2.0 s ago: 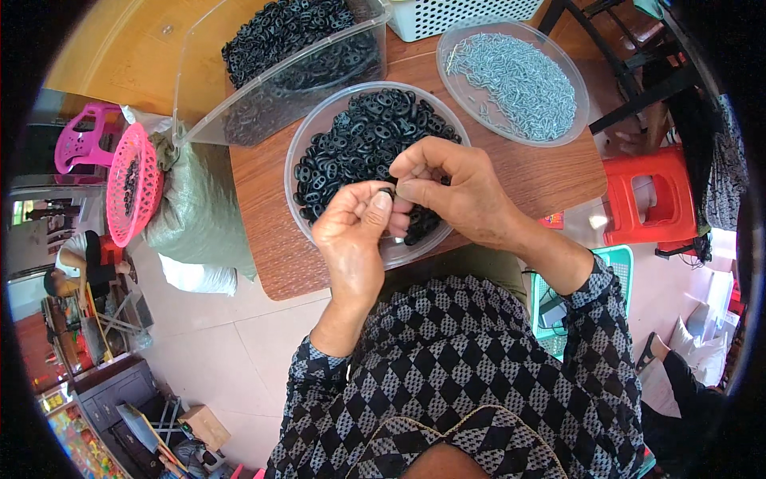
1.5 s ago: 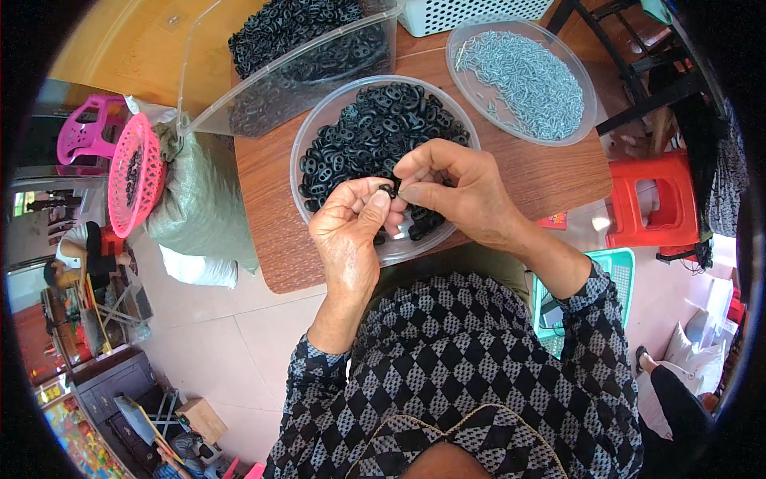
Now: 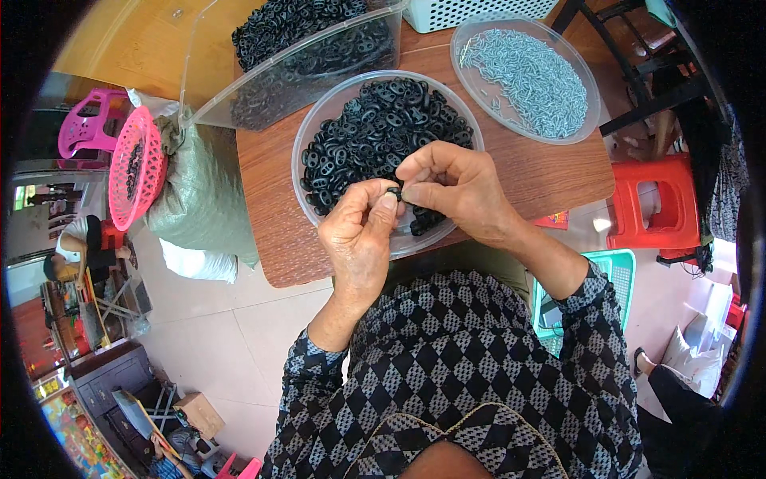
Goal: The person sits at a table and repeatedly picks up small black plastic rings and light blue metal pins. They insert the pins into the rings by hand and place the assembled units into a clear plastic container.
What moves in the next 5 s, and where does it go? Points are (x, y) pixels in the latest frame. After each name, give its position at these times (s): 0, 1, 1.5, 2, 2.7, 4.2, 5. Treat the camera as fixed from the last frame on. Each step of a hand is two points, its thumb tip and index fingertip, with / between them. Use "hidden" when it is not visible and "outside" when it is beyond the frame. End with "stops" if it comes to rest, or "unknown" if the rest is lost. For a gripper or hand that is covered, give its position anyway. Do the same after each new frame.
black plastic oval ring: (393, 192) (386, 189) (386, 186) (381, 186) (381, 185) (373, 181) (381, 183)
small metal pin: (401, 187) (392, 188) (389, 184) (386, 182) (389, 187) (383, 184) (391, 183)
left hand: (393, 195)/(396, 191) (382, 193)/(385, 186) (385, 190)/(389, 185) (380, 188)/(384, 182) (379, 188)/(383, 183) (369, 183)/(370, 176) (378, 184)/(380, 182)

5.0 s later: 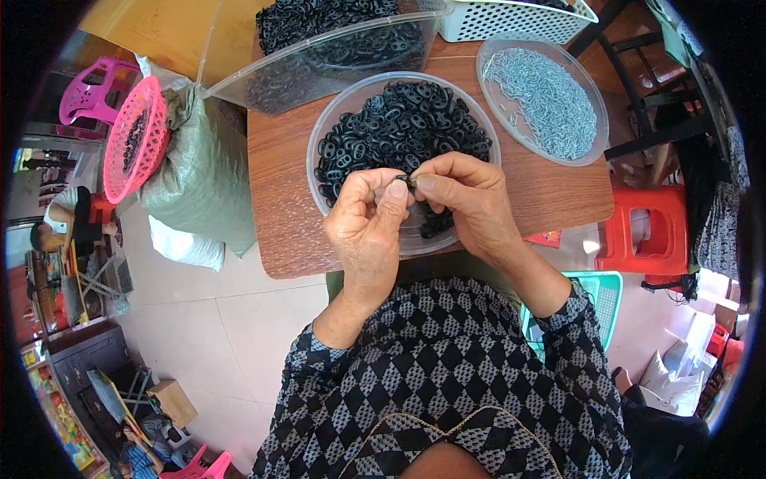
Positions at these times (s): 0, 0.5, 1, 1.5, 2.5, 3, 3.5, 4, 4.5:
black plastic oval ring: (402, 181) (401, 181) (402, 184) (397, 184) (389, 182) (393, 185) (389, 185) (391, 184) (371, 176)
left hand: (401, 181)/(402, 180) (400, 184)/(400, 183) (400, 189)/(401, 187) (395, 189)/(397, 186) (383, 185)/(385, 180) (393, 189)/(394, 184) (385, 187)/(388, 180) (390, 188)/(392, 180) (370, 180)/(369, 171)
right hand: (425, 181)/(418, 179) (420, 187)/(416, 179) (418, 192)/(421, 193) (412, 191)/(413, 184) (410, 185)/(411, 179) (410, 191)/(415, 190) (409, 192)/(414, 192) (408, 189)/(413, 189) (387, 189)/(391, 187)

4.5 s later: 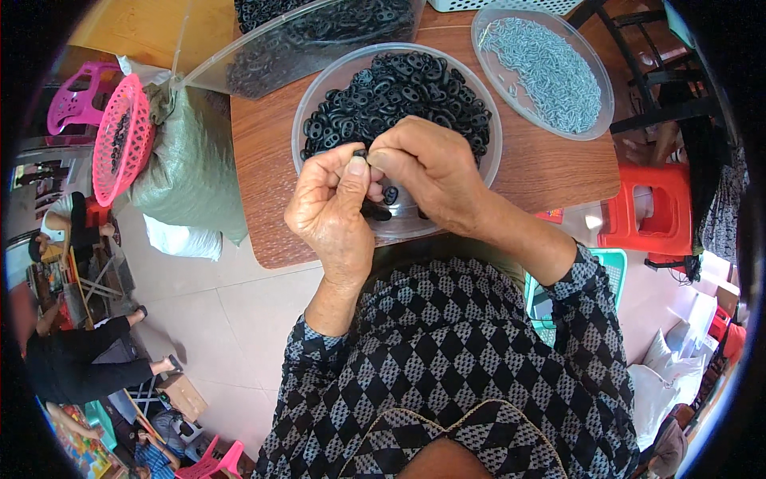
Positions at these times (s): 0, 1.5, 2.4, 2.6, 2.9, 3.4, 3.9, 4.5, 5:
black plastic oval ring: (360, 153) (362, 163) (380, 167) (381, 168) (383, 167) (386, 163) (391, 161) (396, 161) (400, 164)
left hand: (359, 158)/(358, 149) (357, 168)/(354, 145) (381, 175)/(371, 146) (381, 174)/(370, 145) (383, 175)/(373, 147) (389, 170)/(379, 143) (389, 164)/(386, 143) (383, 158)/(386, 147) (391, 168)/(389, 147)
right hand: (378, 167)/(383, 164) (409, 158)/(399, 144) (409, 146)/(400, 139) (407, 151)/(398, 140) (408, 155)/(397, 144) (408, 158)/(398, 150) (409, 166)/(402, 152) (401, 183)/(404, 153) (410, 186)/(411, 156)

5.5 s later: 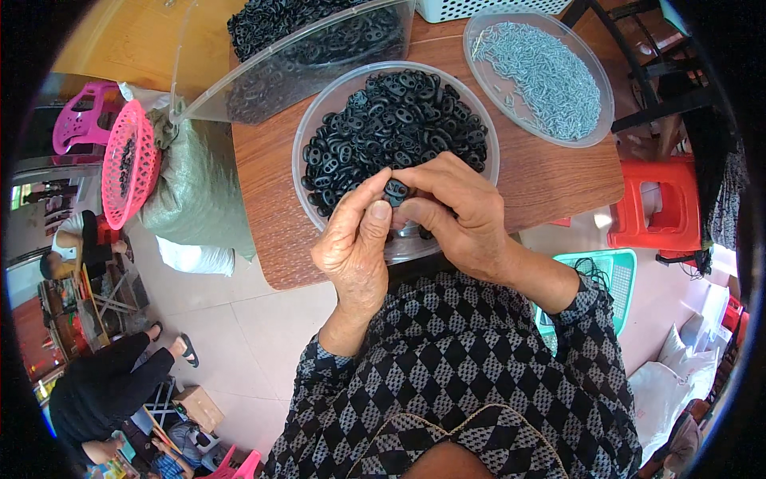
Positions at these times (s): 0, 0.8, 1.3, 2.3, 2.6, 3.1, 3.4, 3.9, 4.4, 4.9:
left hand: (386, 203)/(381, 175) (388, 202)/(380, 177) (389, 212)/(377, 185) (392, 211)/(380, 183) (394, 206)/(385, 184) (379, 208)/(371, 184) (368, 209)/(363, 184) (376, 200)/(373, 180) (389, 358)/(372, 319) (333, 261)/(339, 262)
right hand: (410, 208)/(404, 179) (402, 218)/(398, 181) (403, 218)/(396, 183) (403, 217)/(403, 183) (405, 214)/(406, 184) (395, 219)/(396, 180) (394, 213)/(392, 179) (391, 206)/(395, 174) (447, 118)/(447, 107) outside

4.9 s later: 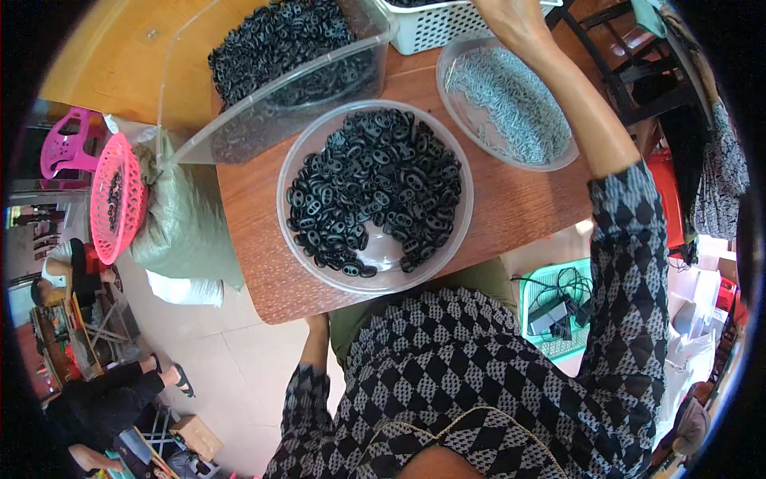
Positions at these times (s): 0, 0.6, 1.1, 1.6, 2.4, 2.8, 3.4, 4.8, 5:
left hand: (316, 290)/(322, 291) (314, 301)/(317, 299) (317, 290)/(319, 287) (326, 319)/(327, 316) (365, 225)/(371, 208) (375, 217)/(382, 207) (374, 221)/(365, 197) (383, 225)/(383, 211) (380, 224)/(379, 218)
right hand: outside (442, 188)/(436, 174) (423, 223)/(420, 216) (414, 213)/(420, 207) (417, 210)/(422, 202) (425, 202)/(432, 196) (407, 221)/(402, 210) (402, 217)/(405, 215) (407, 211)/(408, 207)

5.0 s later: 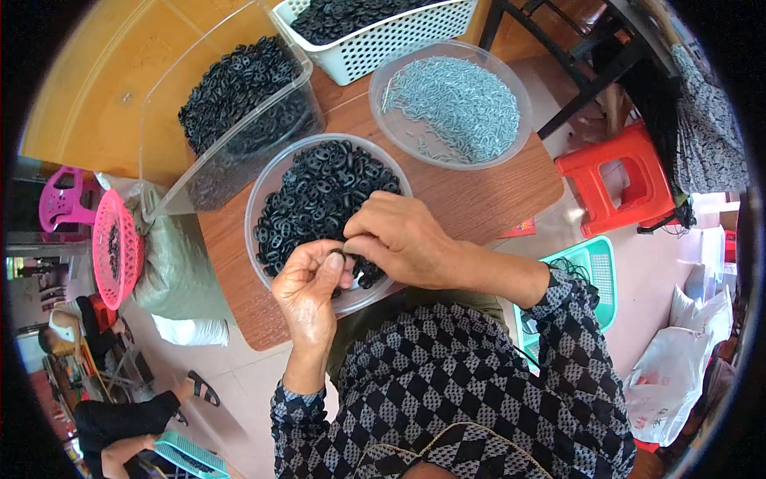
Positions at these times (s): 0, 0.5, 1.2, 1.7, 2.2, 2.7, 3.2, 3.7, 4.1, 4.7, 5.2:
black plastic oval ring: (337, 253) (334, 261) (345, 265) (347, 267) (345, 267) (341, 268) (342, 269) (341, 266) (349, 246) (347, 255) (342, 259)
left hand: (336, 252)/(337, 247) (332, 261)/(336, 254) (344, 267)/(343, 251) (345, 268)/(345, 255) (339, 264)/(342, 255) (339, 268)/(341, 257) (337, 266)/(341, 258) (339, 264)/(341, 254) (346, 246)/(349, 241) (341, 255)/(348, 254) (339, 261)/(343, 253)
right hand: (358, 238)/(358, 234) (437, 135)/(432, 130) (422, 139)/(414, 136) (405, 128)/(406, 125) (414, 122)/(422, 124) (417, 116)/(422, 115) (405, 124)/(406, 123) (404, 120)/(405, 117) (363, 225)/(365, 224) (355, 253)/(354, 251) (351, 257)/(350, 249)

